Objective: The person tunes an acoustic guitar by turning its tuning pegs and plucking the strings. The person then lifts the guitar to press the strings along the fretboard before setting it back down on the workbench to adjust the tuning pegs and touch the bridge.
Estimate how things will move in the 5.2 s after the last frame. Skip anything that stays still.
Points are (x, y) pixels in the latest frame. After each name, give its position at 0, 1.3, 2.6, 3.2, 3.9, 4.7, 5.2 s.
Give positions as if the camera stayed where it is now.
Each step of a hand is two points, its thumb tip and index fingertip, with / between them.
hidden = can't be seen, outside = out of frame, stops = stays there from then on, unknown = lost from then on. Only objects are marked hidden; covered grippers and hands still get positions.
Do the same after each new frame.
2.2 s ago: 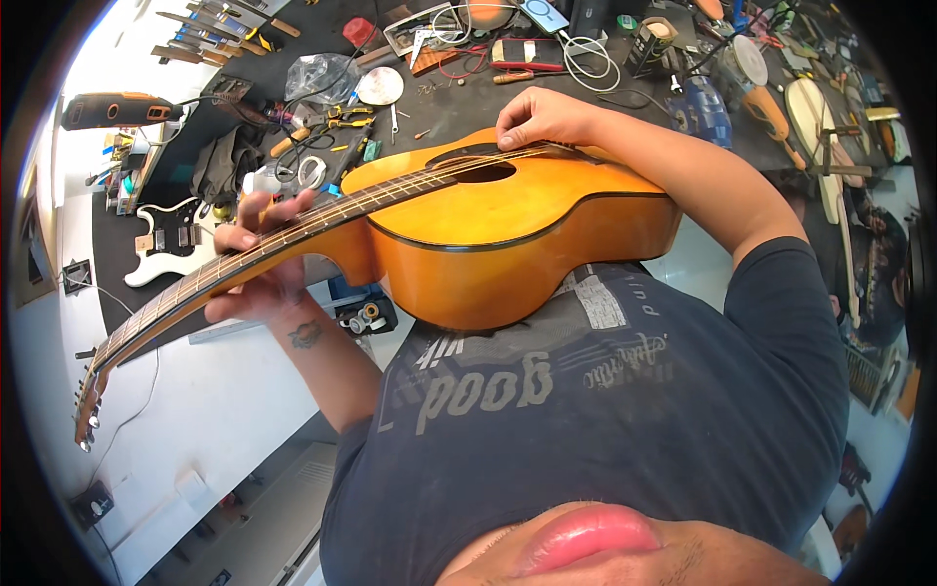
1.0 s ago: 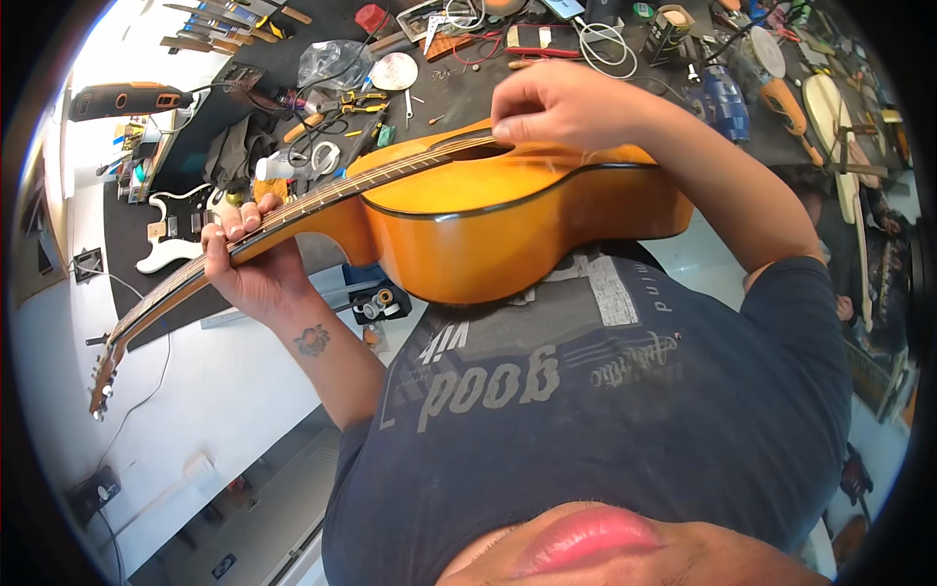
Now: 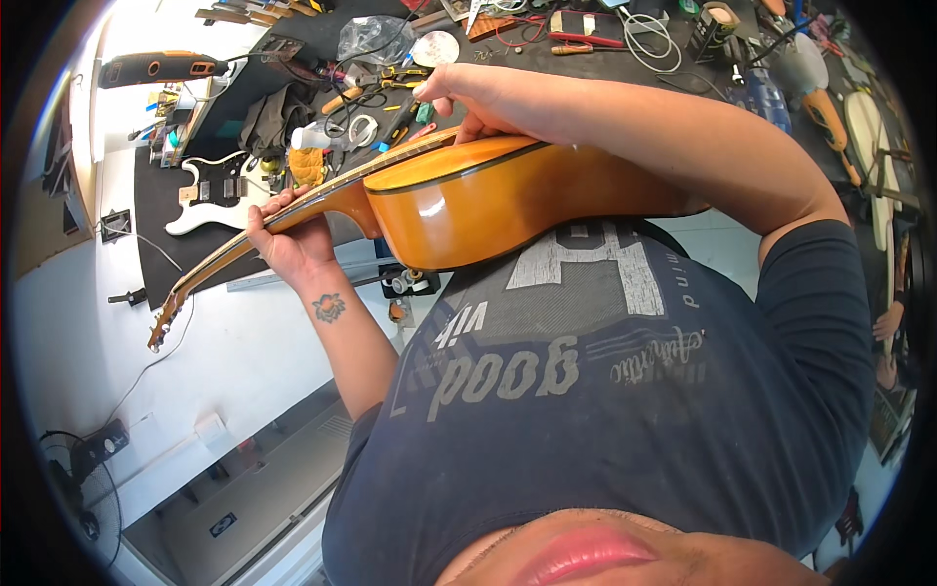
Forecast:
left hand: (252, 205)/(268, 211) (249, 231)/(270, 226) (249, 203)/(266, 206) (249, 199)/(266, 201) (254, 210)/(270, 218) (251, 212)/(267, 215) (248, 216)/(268, 214)
right hand: (420, 94)/(445, 115) (497, 15)/(491, 35) (463, 137)/(458, 117) (464, 130)/(515, 117) (571, 91)/(558, 98) (592, 98)/(573, 104) (594, 97)/(578, 107)

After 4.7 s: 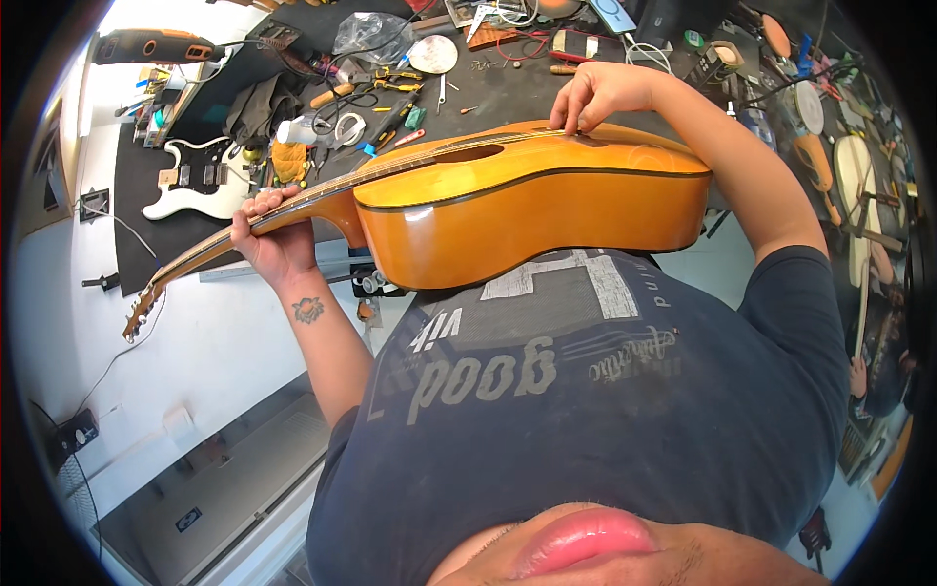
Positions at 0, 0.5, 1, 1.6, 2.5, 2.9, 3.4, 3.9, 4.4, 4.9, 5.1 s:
yellow acoustic guitar: (436, 176) (439, 177) (437, 173) (438, 171) (451, 181) (452, 182) (458, 176) (472, 172) (530, 167) stops
left hand: (235, 208)/(251, 212) (232, 212)/(252, 212) (234, 204)/(250, 207) (235, 202)/(251, 204) (231, 223)/(246, 222) (231, 227)/(245, 223) (231, 227)/(244, 220) (292, 221)/(311, 198) (402, 180)/(414, 175) (408, 165)/(418, 160) (409, 173)/(421, 168)
right hand: (589, 124)/(569, 127) (591, 123)/(574, 131) (575, 103)/(573, 128) (575, 105)/(573, 129) (579, 101)/(584, 119) (579, 114)/(585, 126) (592, 113)/(603, 126) (675, 131)/(665, 148) (690, 159)/(684, 152) (688, 145)/(684, 143) (687, 146)/(683, 144)

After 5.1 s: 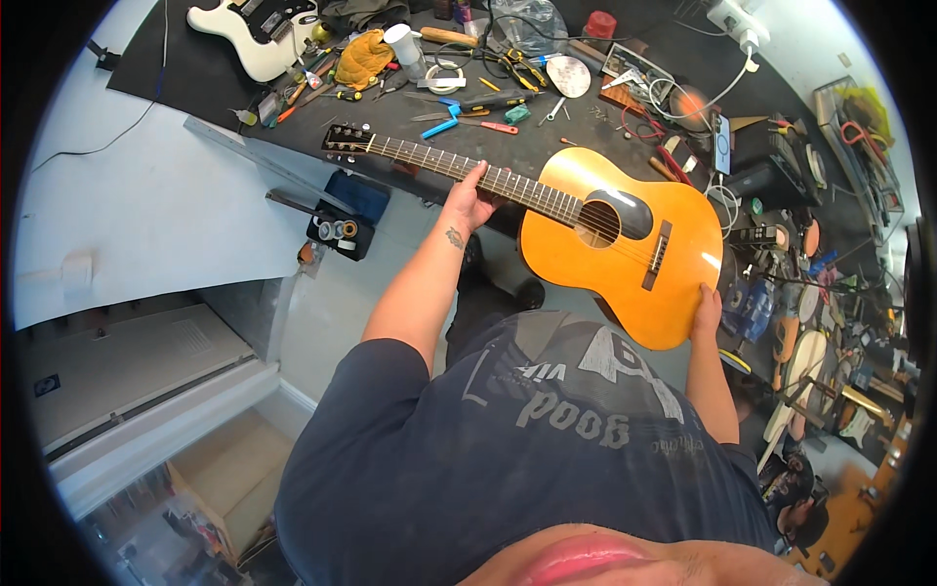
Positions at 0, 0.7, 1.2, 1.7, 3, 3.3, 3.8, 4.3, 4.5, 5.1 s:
left hand: (483, 158)/(492, 160) (489, 171)/(478, 176) (440, 130)/(443, 127) (428, 117)/(430, 108) unknown
right hand: (704, 280)/(699, 275) (558, 212)/(563, 202) (523, 208)/(530, 186) (520, 210)/(529, 214) (330, 241)/(343, 242) (306, 269)/(316, 262) (330, 270)/(341, 263) (307, 319)/(324, 311) (157, 389)/(163, 358) (144, 501)/(152, 488)

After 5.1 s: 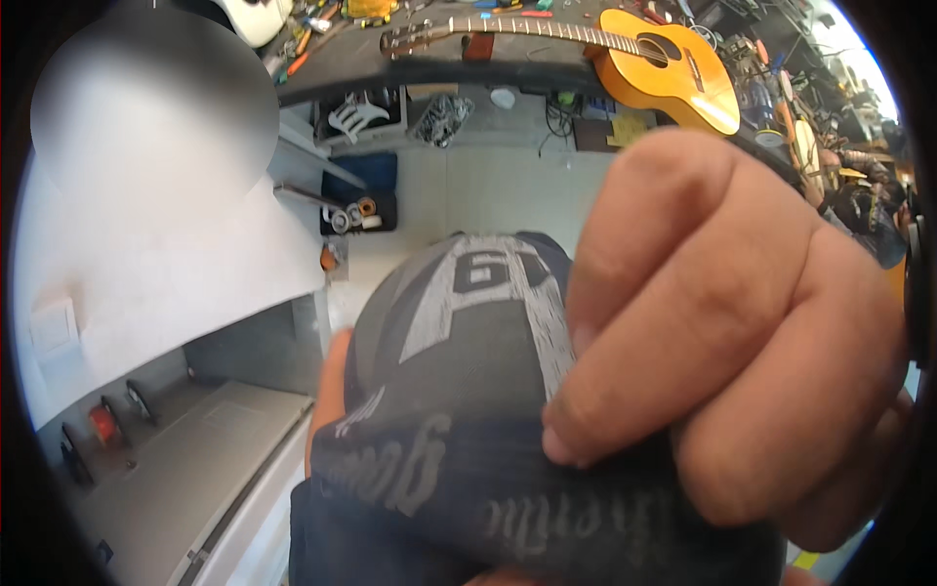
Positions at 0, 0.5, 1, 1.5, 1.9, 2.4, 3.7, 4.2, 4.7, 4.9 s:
brown wooden neck rest: (479, 45) (479, 45) (479, 45) (482, 68) (483, 53) (481, 46) hidden hidden hidden hidden
left hand: (368, 322)/(364, 326) (381, 274)/(374, 277) (401, 101)/(397, 100) (383, 60)/(388, 64) (383, 47)/(388, 51) (385, 41)/(391, 43) (382, 78)/(384, 78) (378, 69)/(370, 71) (411, 28)/(407, 30) (414, 35)/(411, 37)
right hand: (790, 549)/(752, 469) (662, 187)/(670, 211) (500, 99)/(503, 92) (472, 78)/(485, 86) (473, 61)/(490, 68) (471, 53)/(491, 60) (484, 42)/(491, 52) (484, 26)/(488, 30) unknown

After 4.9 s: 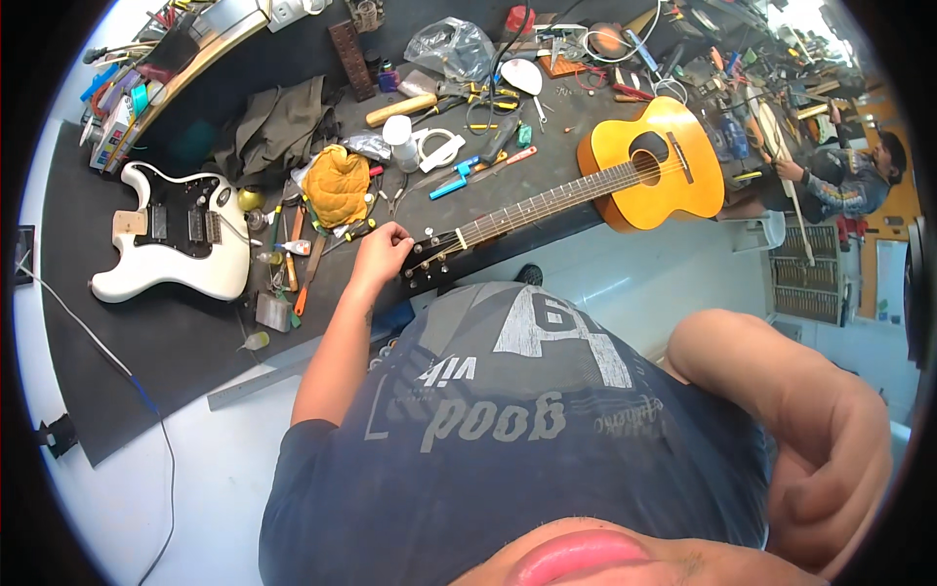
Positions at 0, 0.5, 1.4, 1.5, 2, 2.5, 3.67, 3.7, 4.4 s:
left hand: (409, 237)/(404, 235) (405, 245)/(401, 243) (393, 264)/(391, 262) (390, 267)/(387, 265) (409, 258)/(404, 257) (440, 254)/(441, 237) (471, 253)/(466, 206) (471, 253)/(466, 207) (483, 253)/(470, 214)

